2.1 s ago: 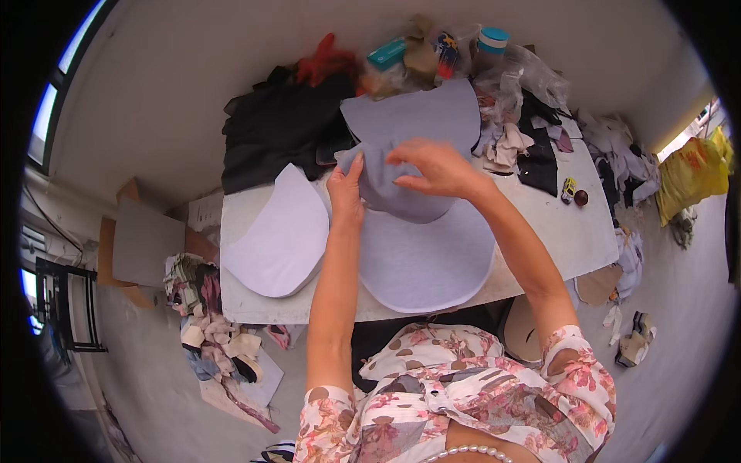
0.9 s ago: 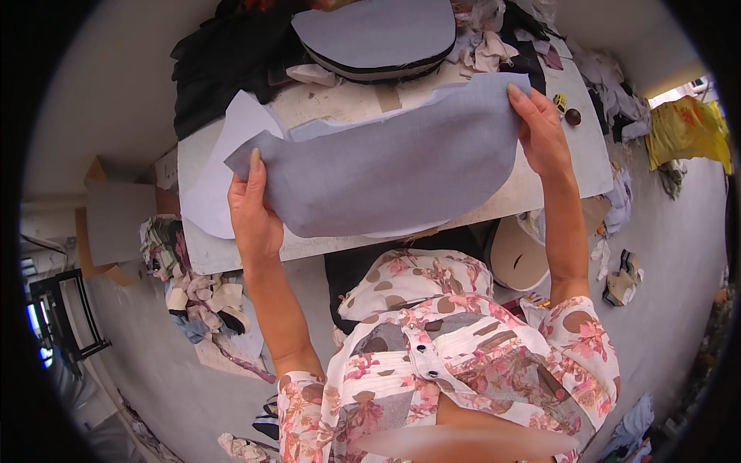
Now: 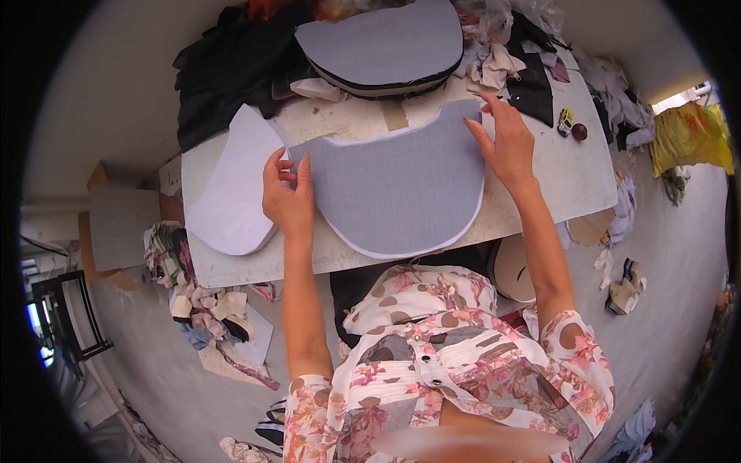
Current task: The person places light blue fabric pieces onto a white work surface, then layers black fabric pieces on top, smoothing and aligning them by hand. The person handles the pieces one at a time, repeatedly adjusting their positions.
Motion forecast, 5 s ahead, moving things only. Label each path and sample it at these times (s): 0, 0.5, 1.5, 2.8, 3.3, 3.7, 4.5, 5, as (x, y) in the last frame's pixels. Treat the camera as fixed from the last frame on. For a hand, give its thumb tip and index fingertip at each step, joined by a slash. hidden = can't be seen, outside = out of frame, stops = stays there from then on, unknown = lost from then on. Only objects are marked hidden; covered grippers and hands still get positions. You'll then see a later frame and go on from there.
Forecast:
grey-blue curved fabric piece: (396, 194) (382, 180) (382, 180) (382, 180) (382, 180) (382, 180) hidden hidden
sheer white curved fabric sheet: (235, 191) (235, 191) (224, 200) (333, 238) (305, 323) (387, 248) (398, 191) (399, 195)
left hand: (309, 158)/(286, 152) (361, 178)/(341, 144) (211, 240)/(202, 233) (306, 240)/(311, 213) (261, 330)/(257, 320) (276, 202)/(283, 203) (307, 161)/(299, 165) (359, 184)/(342, 150)
right hand: (466, 120)/(479, 96) (432, 165)/(433, 126) (246, 207)/(248, 204) (378, 283)/(373, 278) (380, 248)/(369, 239) (481, 163)/(484, 153) (467, 121)/(475, 117) (429, 157)/(432, 116)

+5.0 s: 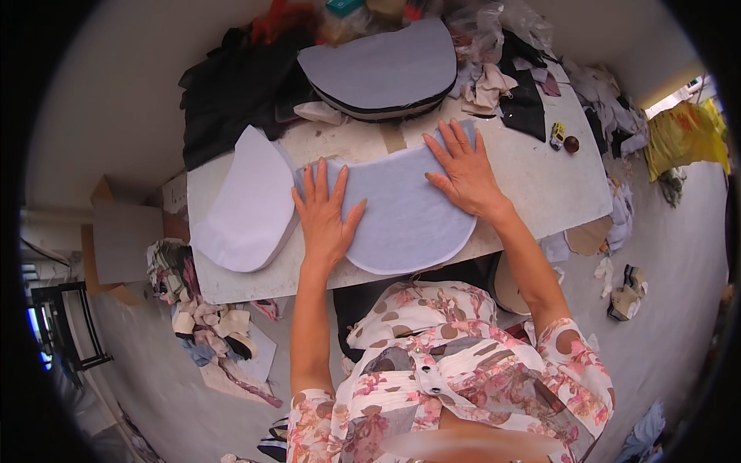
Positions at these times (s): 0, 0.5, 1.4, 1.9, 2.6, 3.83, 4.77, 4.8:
grey-blue curved fabric piece: (382, 69) (380, 66) (367, 120) (374, 150) (392, 212) (374, 221) stops
left hand: (361, 205)/(344, 172) (327, 178)/(312, 157) (311, 105)/(308, 97) (241, 157)/(252, 143) (303, 178)/(311, 185) (363, 203)/(335, 171) (252, 263)/(245, 260) (266, 264)/(260, 260)
right hand: (427, 177)/(429, 138) (363, 93)/(368, 88) (413, 81)/(400, 71) (497, 71)/(480, 71) (470, 130)/(469, 140) (428, 173)/(428, 141) (270, 220)/(271, 215) (280, 213)/(279, 208)

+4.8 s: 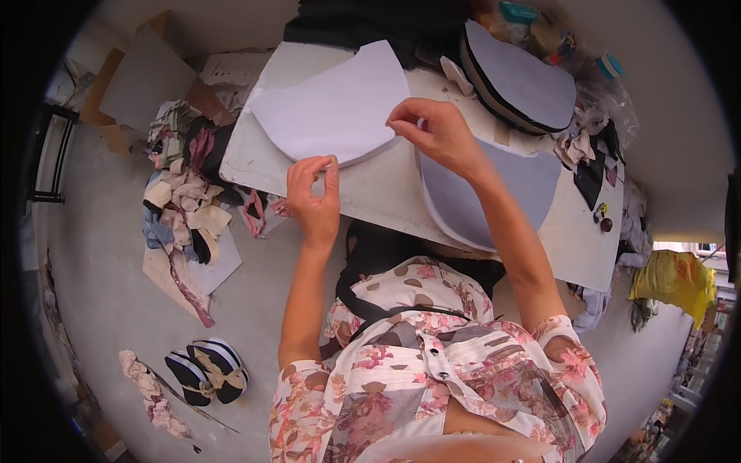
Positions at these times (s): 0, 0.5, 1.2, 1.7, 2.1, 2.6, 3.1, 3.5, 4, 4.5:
sheer white curved fabric sheet: (336, 110) (336, 110) (336, 110) (336, 110) (336, 110) (336, 110) (337, 103) (474, 54) (494, 183) (466, 181)
left hand: (333, 166)/(329, 159) (418, 185)/(415, 181) (421, 183)/(419, 178) (470, 173)/(464, 135) (472, 176)/(466, 135) (283, 160)/(284, 149) (300, 134)/(279, 119) (290, 138)/(272, 126) (364, 162)/(425, 153) (384, 233)/(386, 174)
right hand: (393, 127)/(392, 123) (447, 227)/(456, 221) (442, 223)/(449, 217) (504, 186)/(525, 158) (507, 186)/(526, 160) (321, 139)/(324, 128) (333, 130)/(332, 129) (510, 42)/(486, 36) (462, 241)/(461, 229) (428, 233)/(430, 222)

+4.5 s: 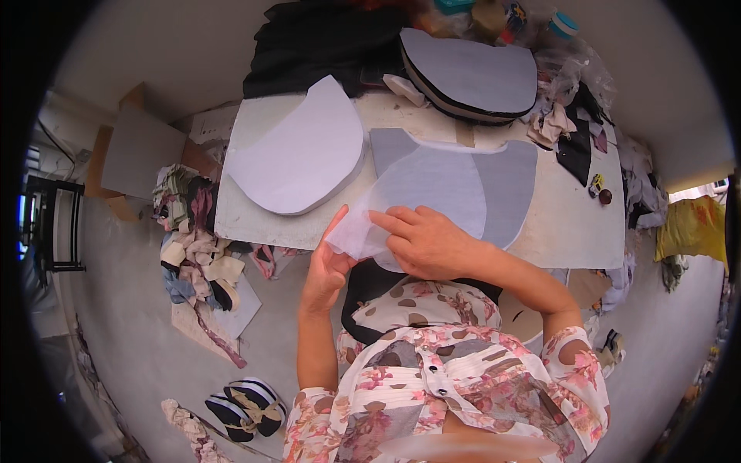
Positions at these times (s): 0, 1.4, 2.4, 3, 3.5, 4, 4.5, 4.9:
sheer white curved fabric sheet: (423, 197) (451, 222) (446, 202) (448, 207) (453, 205) (460, 200) (470, 196) (470, 196)
left hand: (346, 267)/(349, 208) (355, 166)/(360, 169) (378, 151)/(367, 152) (420, 184)/(414, 150) (385, 156)/(375, 130) (381, 146)/(373, 122) (423, 193)/(416, 149) (417, 169)/(404, 131)
right hand: (401, 254)/(401, 244) (538, 192)/(541, 186) (520, 171)/(527, 165) (483, 181)/(494, 149) (516, 154)/(524, 150) (518, 154)/(530, 135) (480, 181)/(492, 146) (474, 102)/(484, 98)

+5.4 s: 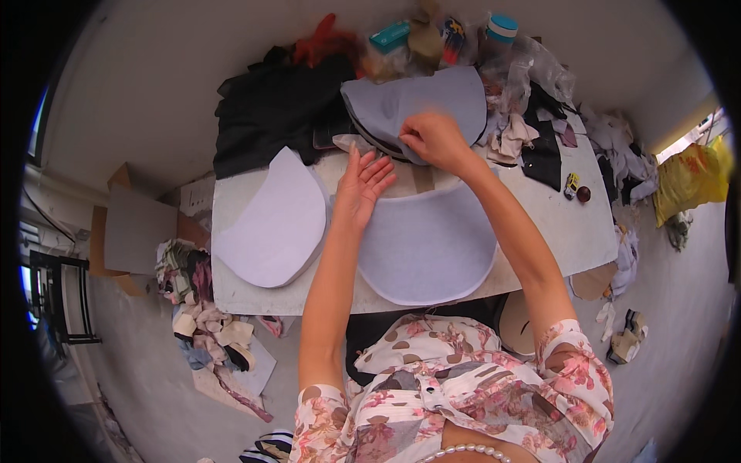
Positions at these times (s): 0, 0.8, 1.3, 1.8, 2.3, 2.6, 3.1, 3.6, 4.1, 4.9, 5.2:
grey-blue curved fabric piece: (417, 110) (401, 152) (415, 234) (416, 247) (416, 246) (416, 245) (422, 248) (420, 247) (408, 243) stops
left hand: (356, 148)/(372, 152) (300, 153)/(304, 144) (283, 209)/(292, 196) (320, 202)/(328, 199) (344, 199)/(333, 211) (343, 199)/(329, 207) (375, 230)/(369, 208) (378, 228)/(374, 209) (406, 243)/(399, 210) (347, 251)/(333, 228) (237, 292)/(238, 281)
right hand: (405, 141)/(405, 138) (494, 124)/(490, 113) (537, 173)/(521, 158) (501, 187)/(489, 183) (481, 188)/(494, 191) (480, 191)/(492, 178) (444, 286)/(447, 276) (434, 305)/(437, 301) (432, 256)/(430, 215) (389, 225)/(389, 217) (273, 259)/(274, 251)

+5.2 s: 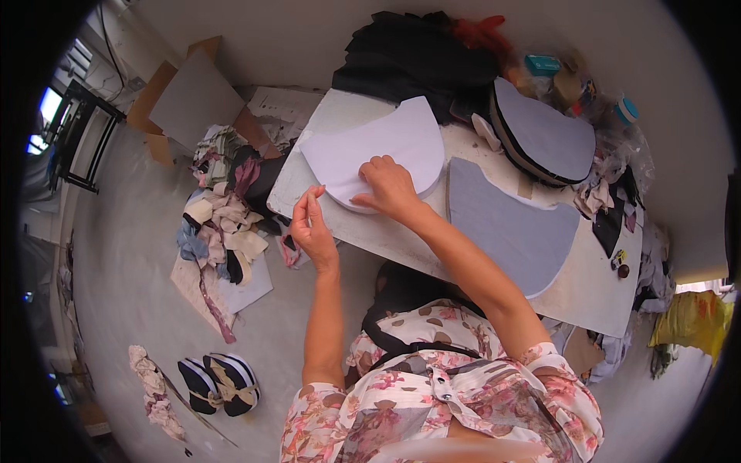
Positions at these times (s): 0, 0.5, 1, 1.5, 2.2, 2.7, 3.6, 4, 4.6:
sheer white curved fabric sheet: (376, 148) (371, 151) (372, 153) (505, 123) (502, 250) (497, 261) (499, 242) (508, 243) (508, 243)
left hand: (310, 197)/(315, 188) (339, 183)/(320, 167) (326, 171)/(308, 160) (323, 177)/(305, 162) (445, 221)/(444, 211) (427, 214)/(425, 209) (451, 173)/(440, 177) (478, 212)/(479, 179) (476, 189)/(470, 162)
right hand: (360, 186)/(366, 179) (367, 182)/(370, 181) (365, 180)/(366, 180) (547, 100)/(532, 102) (461, 284)/(466, 269) (562, 268)/(567, 259) (556, 219)/(564, 228) (532, 235)/(551, 203) (527, 148)/(534, 146)

